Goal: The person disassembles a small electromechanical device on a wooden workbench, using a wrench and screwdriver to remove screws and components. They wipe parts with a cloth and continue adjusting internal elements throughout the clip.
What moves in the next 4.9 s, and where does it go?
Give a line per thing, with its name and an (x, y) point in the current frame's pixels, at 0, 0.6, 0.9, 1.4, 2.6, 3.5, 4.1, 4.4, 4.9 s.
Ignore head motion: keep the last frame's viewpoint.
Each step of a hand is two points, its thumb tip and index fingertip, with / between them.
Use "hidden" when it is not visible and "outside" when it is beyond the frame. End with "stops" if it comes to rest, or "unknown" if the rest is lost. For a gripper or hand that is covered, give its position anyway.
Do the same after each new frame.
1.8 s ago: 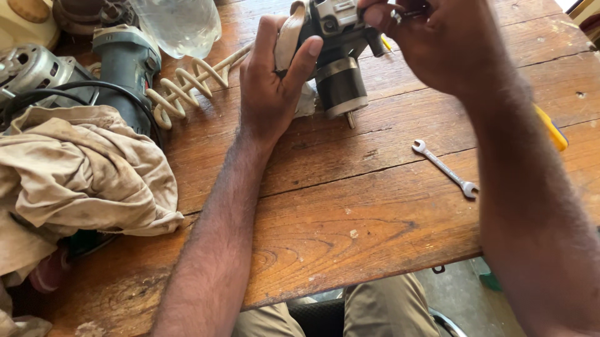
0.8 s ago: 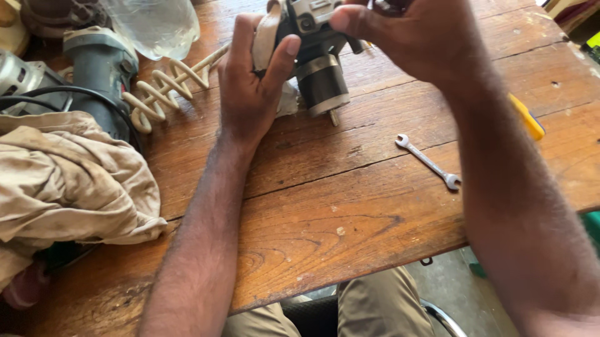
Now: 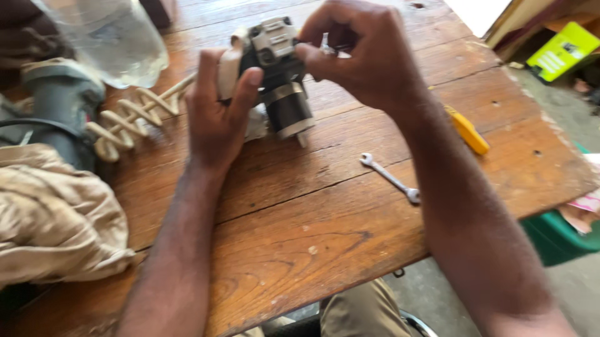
larger silver open-ended wrench: (330, 50) (344, 48) (350, 45) (351, 44) outside (348, 2) (334, 89) (316, 96) (372, 28)
black screw: (294, 42) (306, 43) (308, 40) (307, 40) (359, 25) (339, 80) stops
small beige cloth: (231, 73) (241, 69) (241, 68) (241, 69) (244, 68) (248, 79) (252, 78) (255, 87) (248, 90)
left hand: (253, 72)/(239, 63) (264, 70)/(247, 60) (265, 71)/(248, 59) (265, 71)/(248, 59) (266, 72)/(248, 59) (280, 78)/(252, 75) (304, 105)/(245, 34) (298, 101)/(259, 78) (285, 97)/(250, 77)
right hand: (305, 47)/(307, 39) (314, 48)/(316, 40) (321, 43)/(325, 40) (317, 39)/(320, 37) (375, 18)/(375, 27) (340, 8)/outside (316, 80)/(318, 89) (307, 83)/(307, 89) outside/(361, 2)

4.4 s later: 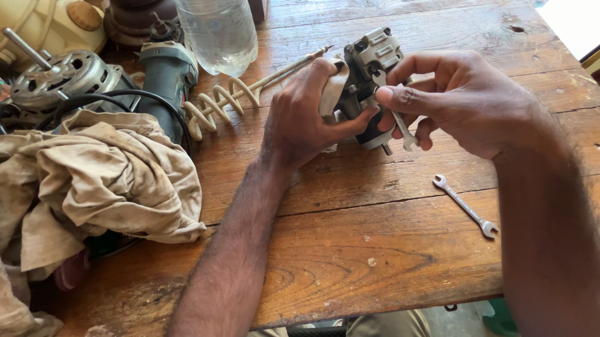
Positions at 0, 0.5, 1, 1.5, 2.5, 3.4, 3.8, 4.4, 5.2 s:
small pump motor with grey head and black cylinder: (364, 89) (363, 90) (348, 84) (361, 83) (355, 80) (353, 86) (354, 83) (358, 80) (356, 79)
larger silver open-ended wrench: (395, 110) (471, 49) (474, 49) (408, 100) (382, 107) (418, 63) (396, 105) (399, 97) (381, 72)
small beige cloth: (333, 91) (324, 93) (322, 93) (325, 107) (338, 35) (331, 44) (332, 44) (333, 41) (332, 38)
left hand: (373, 111)/(338, 83) (359, 104)/(329, 81) (365, 89)/(321, 83) (344, 81)/(326, 79) (337, 63)/(343, 26) (380, 111)/(339, 28) (388, 114)/(331, 31) (392, 102)/(338, 25) (381, 103)/(340, 22)
right hand: (390, 95)/(387, 101) (461, 15)/(465, 21) (461, 12)/(464, 19) (400, 81)/(393, 91) (389, 80)/(376, 94) (424, 60)/(412, 72) (404, 92)/(388, 109) (399, 79)/(389, 101) (384, 68)/(395, 104)

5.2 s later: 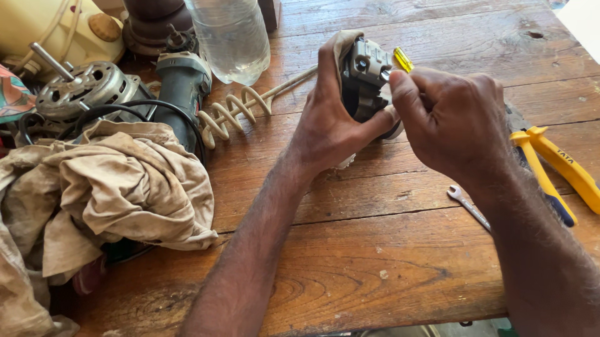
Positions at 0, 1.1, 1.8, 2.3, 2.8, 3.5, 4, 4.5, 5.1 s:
larger silver open-ended wrench: (394, 81) (432, 97) (413, 110) (433, 92) (420, 92) (409, 111) (415, 88) (426, 65) (446, 50)
left hand: (394, 112)/(353, 32) (401, 111)/(358, 35) (401, 114)/(357, 36) (402, 115)/(358, 33) (404, 114)/(357, 35) (408, 119)/(356, 37) (397, 114)/(357, 36) (385, 116)/(348, 39) (387, 116)/(353, 38)
right hand: (397, 77)/(408, 112) (424, 77)/(412, 109) (420, 77)/(399, 102) (430, 71)/(410, 80) (430, 80)/(409, 86) (421, 86)/(416, 82) (423, 76)/(423, 71) (415, 64)/(453, 26) (462, 42)/(439, 52)

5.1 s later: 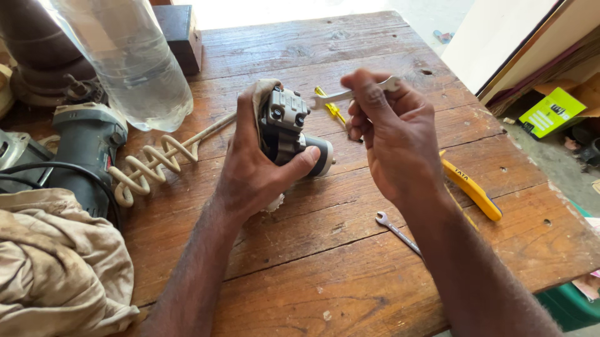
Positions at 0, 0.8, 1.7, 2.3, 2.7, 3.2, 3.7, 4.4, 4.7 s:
small pump motor with grey head and black cylinder: (291, 137) (285, 135) (290, 139) (294, 136) (295, 137) (295, 138) (294, 137) (309, 145) (302, 145)
larger silver open-ended wrench: (354, 93) (333, 145) (336, 128) (361, 120) (346, 109) (344, 119) (338, 130) (358, 111) (355, 112)
small beige cloth: (262, 95) (277, 90) (272, 92) (275, 93) (279, 93) (279, 92) (275, 92) (280, 116) (284, 112)
left hand: (315, 152)/(273, 83) (298, 164)/(288, 80) (299, 165)/(281, 84) (304, 161)/(285, 85) (307, 159)/(286, 85) (305, 159)/(287, 84) (303, 159)/(284, 82) (306, 138)/(299, 127) (304, 139)/(293, 125)
right hand: (366, 87)/(350, 94) (301, 146)/(301, 132) (321, 123)/(315, 125) (412, 79)/(362, 93) (341, 100)/(350, 70) (336, 111)/(348, 92) (327, 129)/(348, 105) (350, 98)/(377, 82) (346, 100)/(373, 82)

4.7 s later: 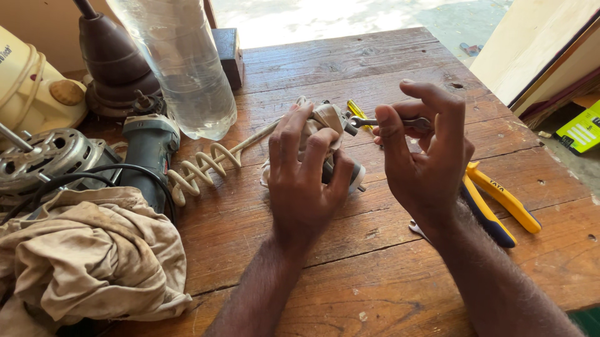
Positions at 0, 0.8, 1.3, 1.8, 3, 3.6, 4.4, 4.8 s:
small pump motor with grey head and black cylinder: (337, 153) (338, 153) (338, 152) (339, 144) (336, 139) (336, 140) (341, 136) (342, 140)
larger silver open-ended wrench: (391, 123) (384, 126) (384, 126) (389, 117) (394, 107) (395, 104) (400, 98) (401, 98)
small beige cloth: (322, 122) (327, 121) (326, 120) (325, 118) (268, 173) (265, 172) stops
left hand: (340, 147)/(330, 134) (346, 143)/(331, 130) (353, 146)/(331, 135) (352, 144)/(331, 141) (343, 141)/(332, 130) (343, 140)/(331, 127) (346, 136)/(330, 123) (345, 130)/(332, 117)
right hand: (383, 111)/(409, 94) (374, 117)/(399, 98) (375, 116)/(399, 99) (382, 107)/(413, 87) (391, 107)/(422, 70) (394, 104)/(425, 69) (399, 101)/(443, 60) (402, 103)/(431, 77)

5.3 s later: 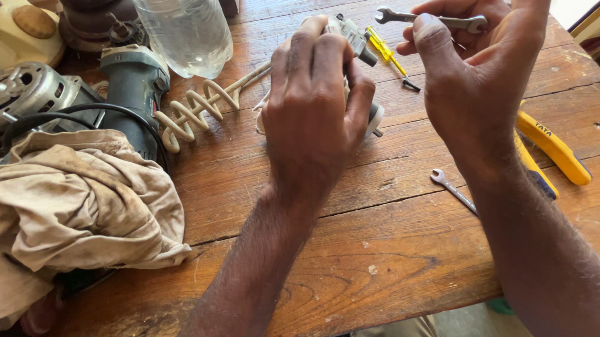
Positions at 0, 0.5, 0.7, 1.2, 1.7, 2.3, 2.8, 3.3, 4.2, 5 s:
larger silver open-ended wrench: (431, 20) (430, 21) (431, 22) (431, 21) (431, 21) (428, 22) (427, 24) (423, 25) (414, 33) (414, 31)
small beige cloth: (262, 112) (262, 113) (318, 63) (319, 60) (261, 110) (319, 59) (319, 62) (315, 57) (308, 49) (302, 29)
left hand: (360, 65)/(343, 49) (360, 64)/(344, 49) (361, 68)/(351, 42) (364, 64)/(350, 50) (363, 62)/(347, 52) (362, 67)/(348, 53) (362, 68)/(351, 49) (356, 61)/(342, 50) (351, 71)/(338, 60) (351, 64)/(337, 60)
right hand: (434, 29)/outside (428, 24)/outside (426, 25)/outside (427, 23)/outside (429, 28)/outside (430, 32)/outside (427, 32)/outside (420, 26)/outside (405, 32)/outside (404, 31)/outside

